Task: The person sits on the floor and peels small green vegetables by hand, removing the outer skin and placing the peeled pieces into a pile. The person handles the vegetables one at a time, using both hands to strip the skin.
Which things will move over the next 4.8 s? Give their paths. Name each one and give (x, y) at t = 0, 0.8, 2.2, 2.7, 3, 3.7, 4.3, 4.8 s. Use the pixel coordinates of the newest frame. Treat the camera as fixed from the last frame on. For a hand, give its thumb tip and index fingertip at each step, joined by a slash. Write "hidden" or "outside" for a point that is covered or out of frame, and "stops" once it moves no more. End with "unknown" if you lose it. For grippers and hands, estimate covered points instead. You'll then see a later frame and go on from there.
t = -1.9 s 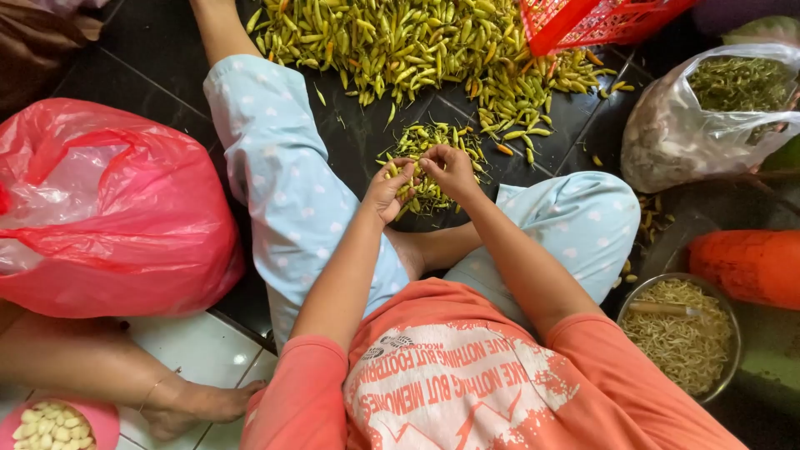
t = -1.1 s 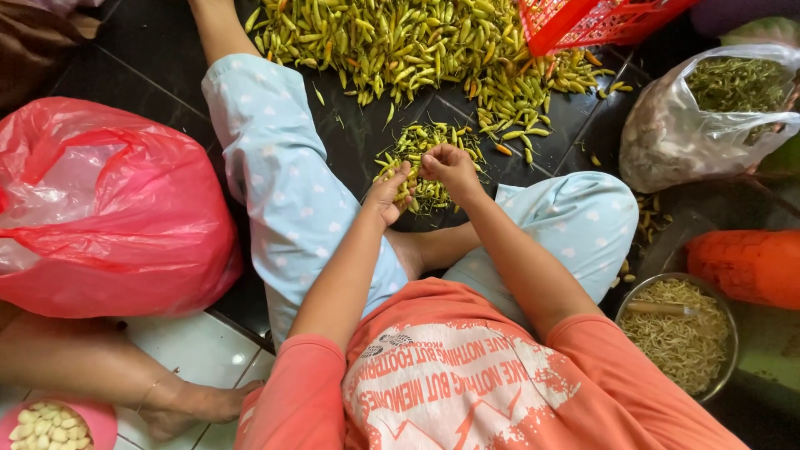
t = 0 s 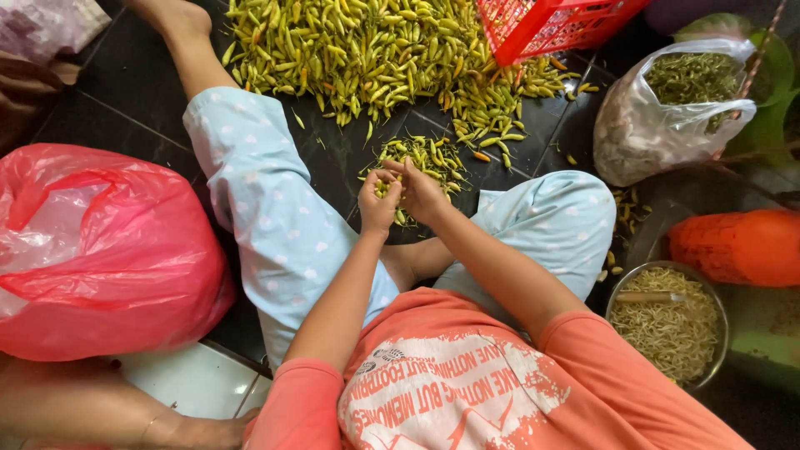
handful of green chilies: (382, 188) (435, 161) hidden hidden hidden hidden hidden hidden
handful of green chilies: hidden hidden hidden hidden hidden (365, 193) (342, 187) (341, 173)
left hand: (397, 185)/(393, 184) (404, 193)/(407, 166) (386, 173)/(384, 171) (367, 168)/(369, 170) (372, 178)/(372, 177) (362, 166)/(364, 171) (336, 169)/(335, 168) (351, 156)/(353, 159)
right hand: (402, 161)/(388, 159) (445, 144)/(431, 140) (383, 164)/(382, 174) (363, 162)/(368, 169) (365, 167)/(371, 178) (366, 174)/(371, 176) (366, 192)/(369, 184) (362, 162)/(364, 166)

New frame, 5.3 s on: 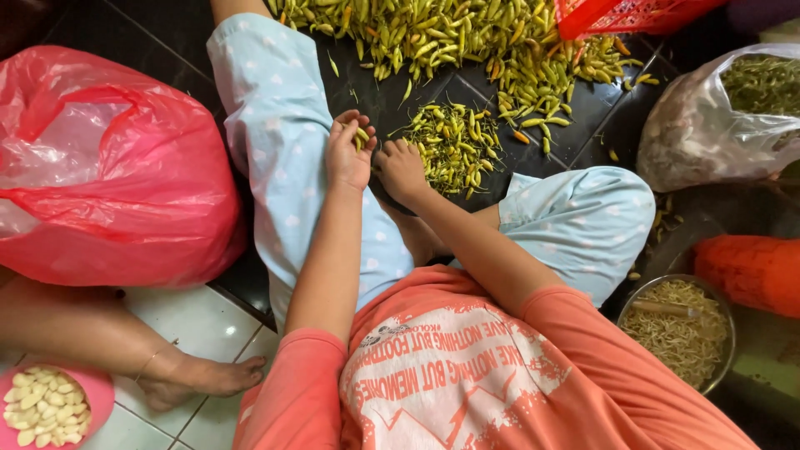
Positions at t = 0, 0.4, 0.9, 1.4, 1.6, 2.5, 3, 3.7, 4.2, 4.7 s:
handful of green chilies: (360, 136) (406, 150) (402, 159) (390, 149) (393, 151) (410, 161) (405, 166) (386, 153) (397, 147) (396, 151)
left hand: (354, 120)/(354, 115) (431, 147)/(424, 143) (408, 137)/(407, 141) (391, 129)/(389, 132) (396, 132)/(392, 135) (419, 143)/(422, 143) (426, 154)/(423, 159) (408, 139)/(398, 141) (417, 142)/(413, 139) (413, 146)/(412, 142)
right hand: (376, 174)/(380, 164) (427, 150)/(432, 149) (423, 142)/(427, 152) (415, 160)/(420, 155) (426, 142)/(422, 133) (433, 136)/(433, 145) (423, 149)/(425, 158) (415, 160)/(419, 159) (418, 147)/(418, 150) (424, 152)/(420, 141)

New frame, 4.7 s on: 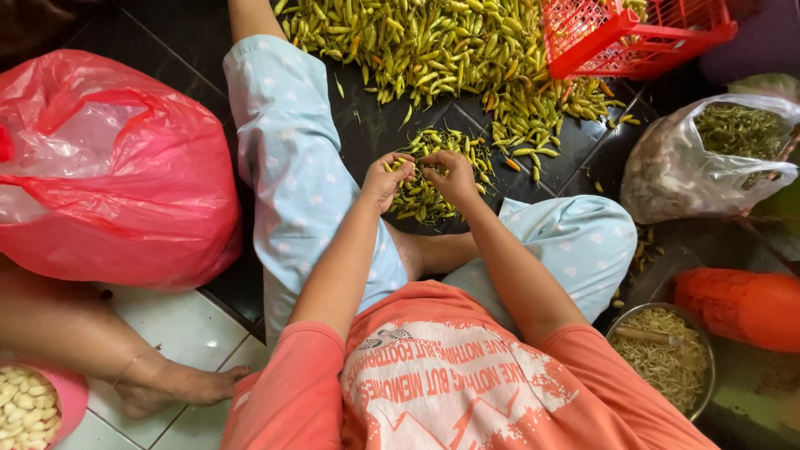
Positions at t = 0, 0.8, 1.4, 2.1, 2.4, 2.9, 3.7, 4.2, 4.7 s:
left hand: (413, 162)/(412, 158) (378, 135)/(385, 149) (379, 152)/(393, 159) (415, 158)/(410, 160) (397, 149)/(396, 152) (404, 154)/(405, 162) (407, 146)/(407, 150) (413, 155)/(411, 159) (387, 138)/(391, 153)
right hand: (423, 168)/(420, 157) (411, 187)/(407, 185) (413, 167)/(412, 164) (416, 164)/(419, 163) (437, 152)/(434, 144) (438, 157)/(444, 152) (426, 164)/(424, 157) (415, 160)/(420, 165) (416, 155)/(415, 145)

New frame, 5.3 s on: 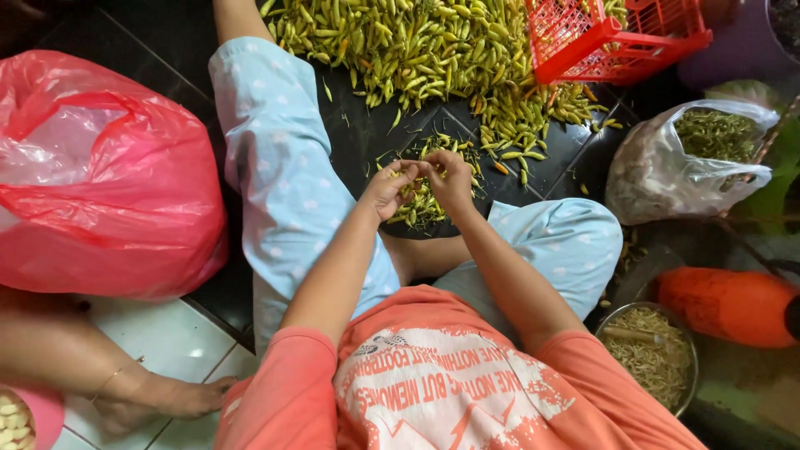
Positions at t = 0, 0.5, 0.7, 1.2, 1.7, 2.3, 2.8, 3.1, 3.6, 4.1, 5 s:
small pile of green chilies and stems: (428, 181) (428, 181) (428, 181) (428, 181) (428, 181) (428, 181) (428, 181) (427, 176) (422, 162) stops
handful of green chilies: (404, 185) (397, 183) (390, 187) (379, 178) (388, 176) (400, 189) (392, 178) (399, 181) (379, 167) (380, 168) (396, 184)
left hand: (419, 166)/(418, 165) (401, 159)/(408, 164) (394, 163)/(393, 169) (375, 154)/(380, 158) (388, 151)/(387, 159) (418, 172)/(415, 169) (398, 160)/(398, 162) (403, 157)/(406, 156) (373, 145)/(378, 143) (377, 146)/(383, 149) (410, 161)/(407, 165)
right hand: (421, 159)/(421, 163) (420, 175)/(422, 167) (418, 171)/(422, 172) (418, 175)/(417, 176) (417, 167)/(413, 159) (421, 169)/(420, 175) (454, 159)/(457, 147) (438, 210)/(454, 171) (384, 228)/(377, 210) (433, 157)/(428, 152) (419, 166)/(419, 165)

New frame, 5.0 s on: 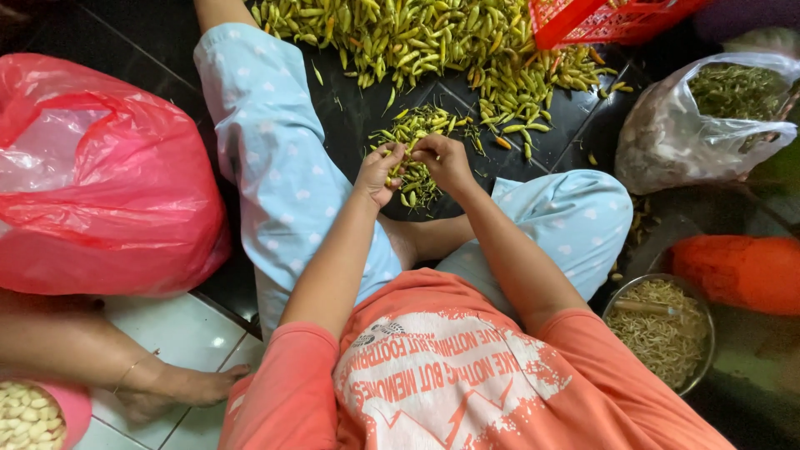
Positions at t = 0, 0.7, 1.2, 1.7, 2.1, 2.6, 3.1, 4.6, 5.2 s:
handful of green chilies: (391, 167) (379, 154) (437, 161) hidden hidden hidden hidden hidden hidden
left hand: (404, 143)/(402, 147) (370, 129)/(379, 139) (423, 161)/(437, 148) (346, 133)/(354, 133) (386, 141)/(387, 141) (423, 156)/(424, 148) (415, 158)/(417, 156) (406, 150)/(405, 151) (423, 165)/(418, 162)
right hand: (413, 147)/(413, 146) (404, 149)/(393, 147) (449, 135)/(447, 131) unknown

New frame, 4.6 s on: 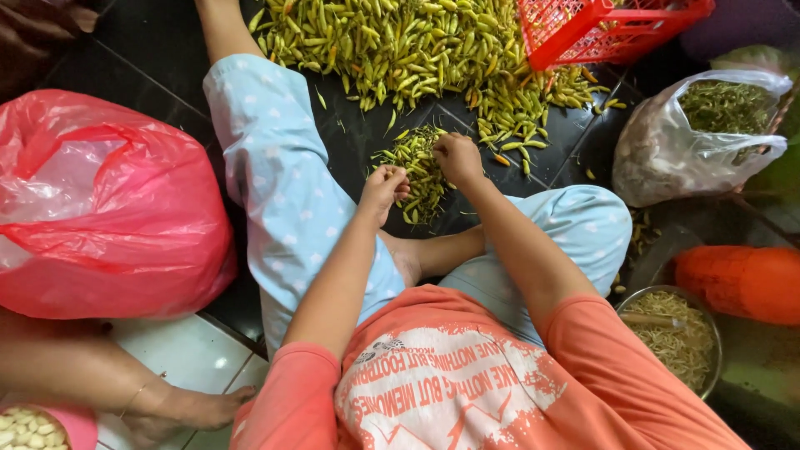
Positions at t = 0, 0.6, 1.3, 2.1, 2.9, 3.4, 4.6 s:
handful of green chilies: (398, 188) (402, 185) (396, 185) (388, 183) (405, 200) (401, 178) (381, 182)
left hand: (405, 171)/(404, 172) (422, 185)/(417, 183) (404, 166)/(401, 170) (388, 163)/(386, 165) (420, 186)/(415, 187) (396, 154)/(399, 160) (369, 169)/(373, 168)
right hand: (432, 153)/(435, 150) (456, 147)/(455, 146) (406, 172)/(411, 169) (443, 170)/(445, 167) (421, 188)/(422, 190) (449, 165)/(449, 160) (420, 176)/(414, 172)

